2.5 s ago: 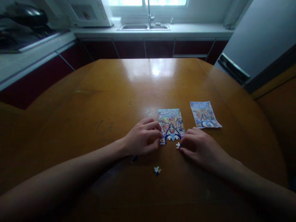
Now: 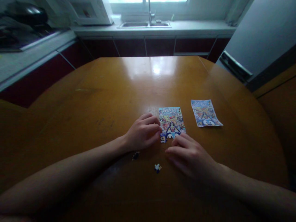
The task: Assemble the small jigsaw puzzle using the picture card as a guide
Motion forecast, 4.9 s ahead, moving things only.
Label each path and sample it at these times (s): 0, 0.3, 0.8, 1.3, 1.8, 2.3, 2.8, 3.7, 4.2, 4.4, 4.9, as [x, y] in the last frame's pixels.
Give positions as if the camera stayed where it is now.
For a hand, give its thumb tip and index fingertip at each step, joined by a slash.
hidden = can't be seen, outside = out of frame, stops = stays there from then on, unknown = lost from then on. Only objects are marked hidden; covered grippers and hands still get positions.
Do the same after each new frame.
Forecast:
white, blue and yellow puzzle piece: [158, 168] [157, 168] [166, 145] [169, 140] [168, 139] [168, 139] hidden hidden hidden hidden hidden
dark blue puzzle piece: [136, 156] [136, 156] [136, 156] [136, 156] [136, 156] [136, 156] [136, 156] [158, 147] [173, 140] stops
left hand: [160, 132]/[162, 135] [159, 125]/[160, 130] [159, 125]/[160, 130] [159, 126]/[160, 130] [161, 142]/[168, 142] [162, 142]/[168, 141] [138, 134]/[139, 135] [155, 149]/[157, 148] [170, 140]/[173, 140] [171, 141]/[174, 141] [172, 142]/[173, 144]
right hand: [172, 155]/[169, 158] [160, 168]/[162, 170] [169, 147]/[169, 151] [172, 141]/[173, 144] [172, 141]/[172, 144] [173, 142]/[169, 145] [192, 121]/[186, 120] [195, 122]/[189, 122] [189, 125]/[183, 126] [187, 129]/[181, 130] [181, 141]/[176, 145]

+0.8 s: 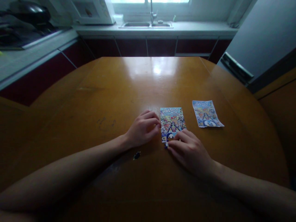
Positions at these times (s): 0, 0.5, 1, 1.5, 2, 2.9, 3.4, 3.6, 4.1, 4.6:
white, blue and yellow puzzle piece: [167, 145] [170, 140] [169, 139] [169, 139] hidden hidden hidden hidden hidden hidden
dark blue puzzle piece: [137, 155] [137, 155] [137, 155] [137, 155] [137, 155] [159, 147] [174, 140] stops
left hand: [160, 125]/[161, 130] [160, 126]/[161, 130] [162, 142]/[169, 142] [163, 142]/[169, 141] [139, 133]/[140, 134] [156, 149]/[158, 148] [171, 140]/[174, 140] [172, 141]/[175, 141] [173, 142]/[174, 144] [170, 140]/[174, 141]
right hand: [170, 147]/[170, 151] [173, 141]/[174, 144] [173, 141]/[173, 144] [174, 143]/[170, 145] [194, 122]/[187, 120] [196, 122]/[190, 122] [190, 126]/[184, 127] [188, 129]/[182, 130] [182, 141]/[177, 145] [181, 140]/[176, 143]

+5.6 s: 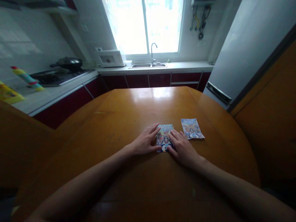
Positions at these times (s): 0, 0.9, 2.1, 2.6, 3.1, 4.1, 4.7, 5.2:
small colorful jigsaw puzzle: [165, 138] [195, 125] [204, 119] stops
left hand: [162, 148]/[161, 128] [195, 135]/[191, 120] [153, 142]/[155, 132] [246, 213]/outside unknown
right hand: [169, 146]/[167, 134] [202, 127]/[201, 120] [174, 151]/[172, 138] unknown

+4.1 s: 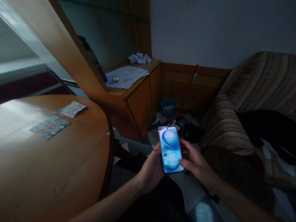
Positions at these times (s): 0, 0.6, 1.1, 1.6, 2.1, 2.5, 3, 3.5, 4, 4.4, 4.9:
smartphone: [171, 150] [171, 149] [176, 155] [172, 151] [173, 151] [174, 152] [174, 152] [176, 153] stops
left hand: [165, 147]/[171, 139] [163, 145]/[172, 141] [168, 148]/[178, 145] [164, 144]/[176, 143] [165, 145]/[176, 144] [166, 146]/[177, 144] [165, 146]/[177, 145] [167, 147]/[178, 146] stops
right hand: [179, 159]/[176, 140] [178, 155]/[173, 142] [178, 150]/[173, 133] [181, 149]/[177, 136] [178, 159]/[172, 142] [179, 149]/[173, 143] [178, 156]/[172, 144] [180, 147]/[173, 148] [182, 145]/[174, 150] stops

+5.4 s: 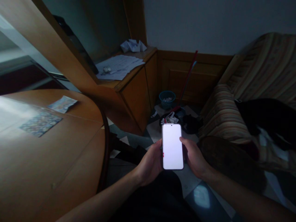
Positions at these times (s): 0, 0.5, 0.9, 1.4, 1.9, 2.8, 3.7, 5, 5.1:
smartphone: [173, 147] [172, 146] [170, 144] [166, 140] [167, 142] [169, 145] [165, 140] stops
left hand: [164, 139]/[176, 139] [163, 139]/[176, 138] [160, 138]/[173, 137] [157, 135]/[169, 134] [160, 136]/[169, 134] [166, 145]/[168, 136] [158, 137]/[166, 132] stops
right hand: [179, 137]/[171, 144] [179, 136]/[171, 142] [177, 135]/[169, 142] [173, 130]/[164, 134] [173, 129]/[166, 136] [170, 128]/[168, 139] [168, 145]/[164, 131] [169, 139]/[164, 134] [171, 135]/[164, 133]

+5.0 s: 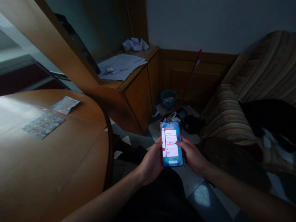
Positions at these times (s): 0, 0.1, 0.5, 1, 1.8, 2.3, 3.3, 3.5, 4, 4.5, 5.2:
smartphone: [172, 144] [172, 144] [172, 144] [172, 145] [176, 150] [176, 150] [169, 142] [169, 143] [169, 143] [173, 146] [174, 146]
left hand: [165, 140]/[172, 134] [165, 140]/[172, 134] [165, 139]/[171, 134] [165, 141]/[171, 134] [169, 144]/[176, 138] [171, 144]/[177, 139] [162, 138]/[173, 137] [162, 138]/[173, 138] [162, 138]/[174, 139] [166, 141]/[174, 136] [167, 142]/[175, 136]
right hand: [175, 142]/[169, 136] [177, 138]/[169, 136] [176, 139]/[169, 138] [174, 140]/[170, 141] [177, 135]/[174, 127] [179, 134]/[174, 127] [179, 160]/[170, 134] [179, 159]/[170, 134] [179, 162]/[170, 134] [174, 140]/[170, 138] [175, 140]/[171, 138]

